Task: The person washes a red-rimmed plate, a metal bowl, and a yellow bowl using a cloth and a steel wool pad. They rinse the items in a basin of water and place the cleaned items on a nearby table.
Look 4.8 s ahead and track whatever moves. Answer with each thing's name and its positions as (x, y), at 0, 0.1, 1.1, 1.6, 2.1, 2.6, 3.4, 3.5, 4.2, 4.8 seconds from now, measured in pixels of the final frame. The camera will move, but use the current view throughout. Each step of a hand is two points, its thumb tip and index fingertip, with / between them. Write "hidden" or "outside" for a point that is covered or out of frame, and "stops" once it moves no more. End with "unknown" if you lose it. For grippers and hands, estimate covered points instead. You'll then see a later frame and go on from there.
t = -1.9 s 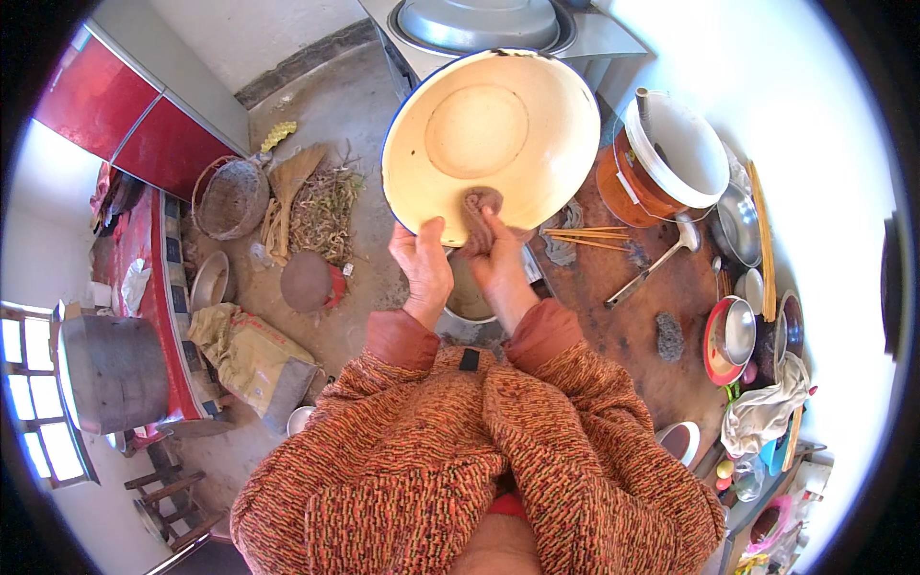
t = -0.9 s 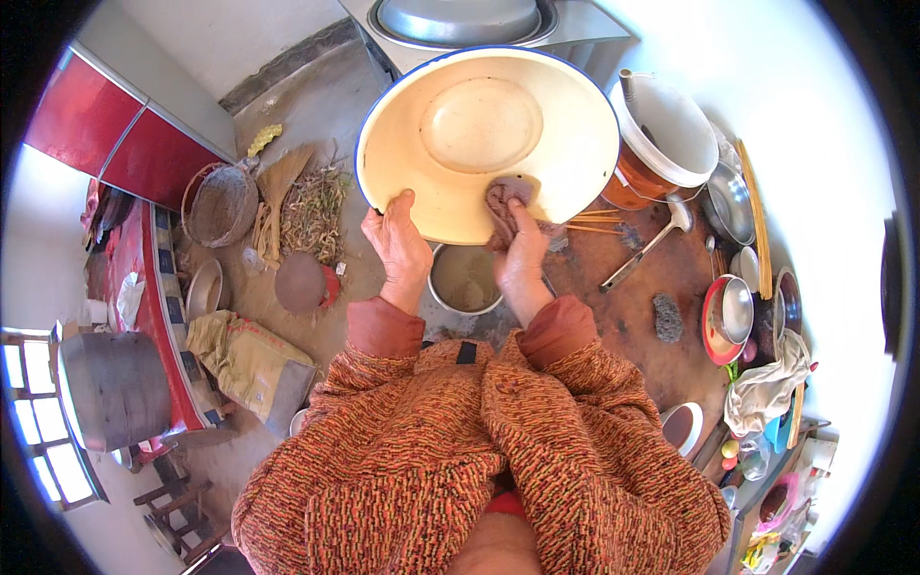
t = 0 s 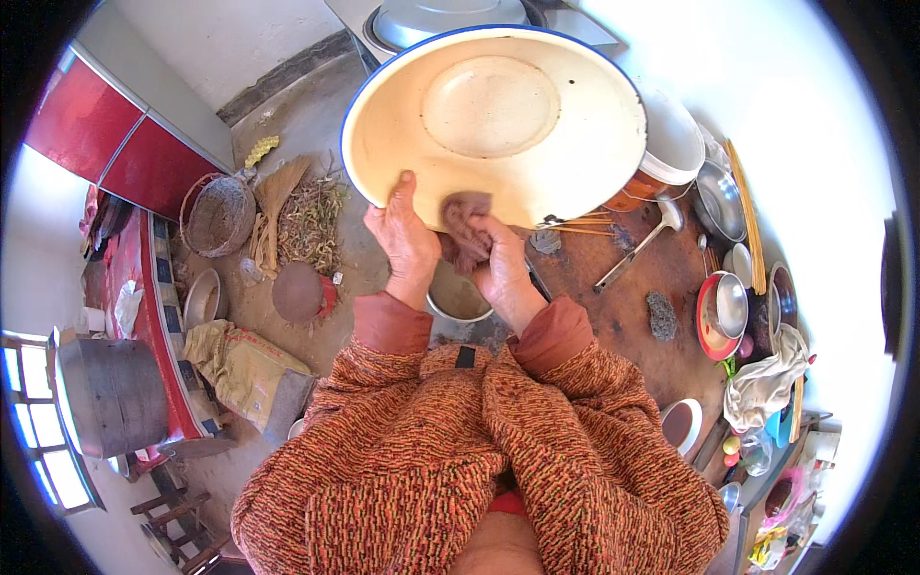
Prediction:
yellow enamel bowl with blue rim: (492, 124) (474, 119) (460, 197) (471, 216) (457, 227) (441, 196) (452, 240) (455, 238) (456, 221) (397, 223)
mauve-brown dishcloth: (463, 227) (454, 268) (474, 138) (491, 153) (440, 232) (405, 291) (551, 224) (551, 223) (564, 218) (537, 285)
left hand: (408, 173)/(402, 162) (397, 169)/(389, 156) (472, 227)/(486, 217) (460, 231)/(474, 224) (462, 231)/(480, 226) (435, 234)/(458, 227) (395, 261)/(424, 256) (396, 260)/(424, 255) (369, 235)/(410, 227) (336, 204)/(352, 203)
right hand: (473, 218)/(466, 211) (462, 251)/(454, 239) (464, 164)/(461, 125) (478, 155)/(478, 119) (448, 258)/(440, 216) (429, 332)/(418, 331) (543, 217)/(521, 214) (540, 219)/(519, 216) (543, 220)/(530, 215) (522, 290)/(521, 302)

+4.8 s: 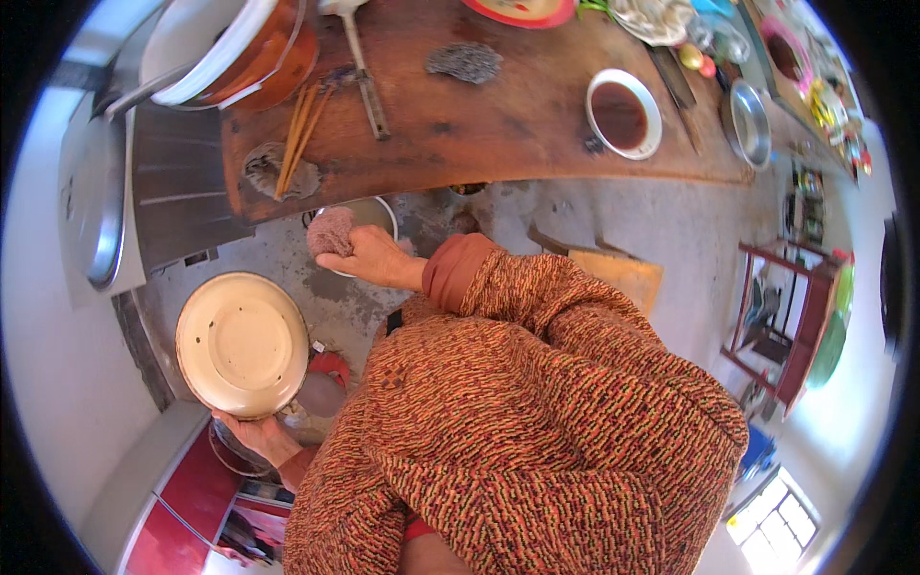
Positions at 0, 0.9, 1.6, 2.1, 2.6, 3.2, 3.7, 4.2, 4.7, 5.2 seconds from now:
yellow enamel bowl with blue rim: (243, 345) (264, 357) (293, 367) (304, 346) (344, 363) (386, 387) (374, 381) (401, 399) (433, 371) (441, 366)
mauve-brown dishcloth: (331, 231) (507, 82) hidden hidden hidden hidden (519, 68) stops
steel wool pad: (463, 63) (463, 63) (454, 52) (377, 53) (276, 211) (319, 288) (323, 307) (306, 326) (345, 285) (441, 397)
left hand: (215, 410)/(220, 383) (238, 414)/(242, 395) (288, 432)/(290, 416) (321, 390)/(322, 373) (361, 378)/(379, 360) (423, 425)/(417, 407) (411, 421)/(399, 405) (435, 426)/(419, 411) (443, 405)/(441, 388) (439, 391)/(443, 375)
right hand: (324, 261)/(348, 252) (516, 97)/(530, 69) (472, 62)/(469, 34) (393, 67)/(387, 45) (274, 212)/(279, 206) (316, 278)/(326, 283) (327, 299)/(326, 306) (335, 325)/(307, 310) (358, 286)/(333, 265) (443, 380)/(427, 381)

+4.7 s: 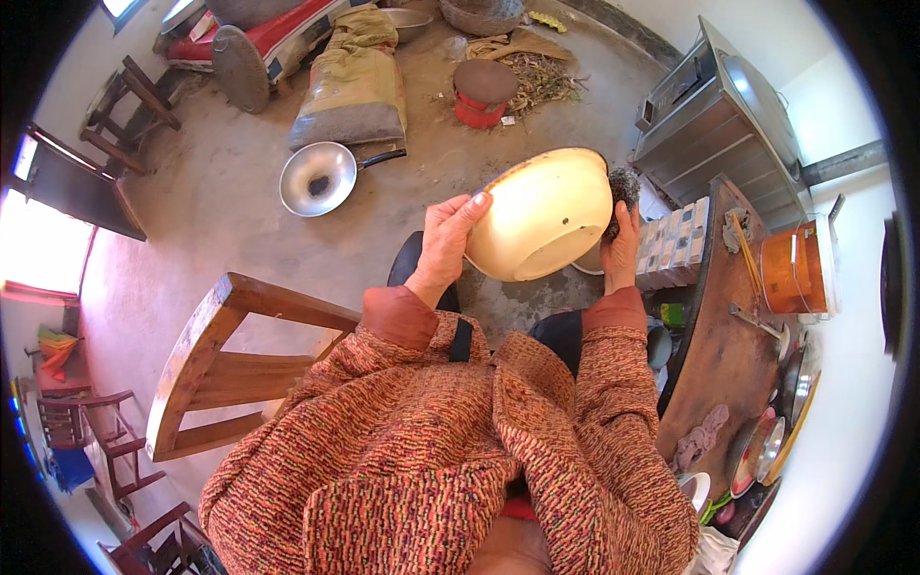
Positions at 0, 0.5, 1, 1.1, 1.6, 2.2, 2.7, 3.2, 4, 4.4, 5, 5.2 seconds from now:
yellow enamel bowl with blue rim: (538, 214) (515, 226) (522, 210) (514, 226) (540, 242) (539, 241) (548, 248) (523, 243) (516, 254) (534, 244) (507, 263) (532, 242)
steel wool pad: (622, 193) (509, 200) (496, 196) (541, 184) (603, 194) (622, 218) (605, 211) (568, 200) (531, 214) (622, 230) (521, 223) (611, 217)
left hand: (481, 196)/(496, 209) (485, 204)/(494, 221) (482, 207)/(475, 234) (481, 211)/(475, 238) (494, 222)/(485, 248) (476, 226)/(471, 249) (501, 224)/(497, 244) (484, 223)/(481, 247) (480, 231)/(477, 254) (470, 228)/(472, 252) (473, 232)/(482, 247) (467, 228)/(477, 244)
right hand: (620, 203)/(631, 194) (512, 218)/(527, 199) (516, 209)/(513, 183) (547, 192)/(548, 172) (583, 191)/(595, 183) (613, 202)/(615, 194) (598, 205)/(605, 186) (565, 208)/(575, 190) (542, 215)/(549, 201) (617, 207)/(614, 192) (532, 224)/(544, 211) (604, 202)/(613, 197)

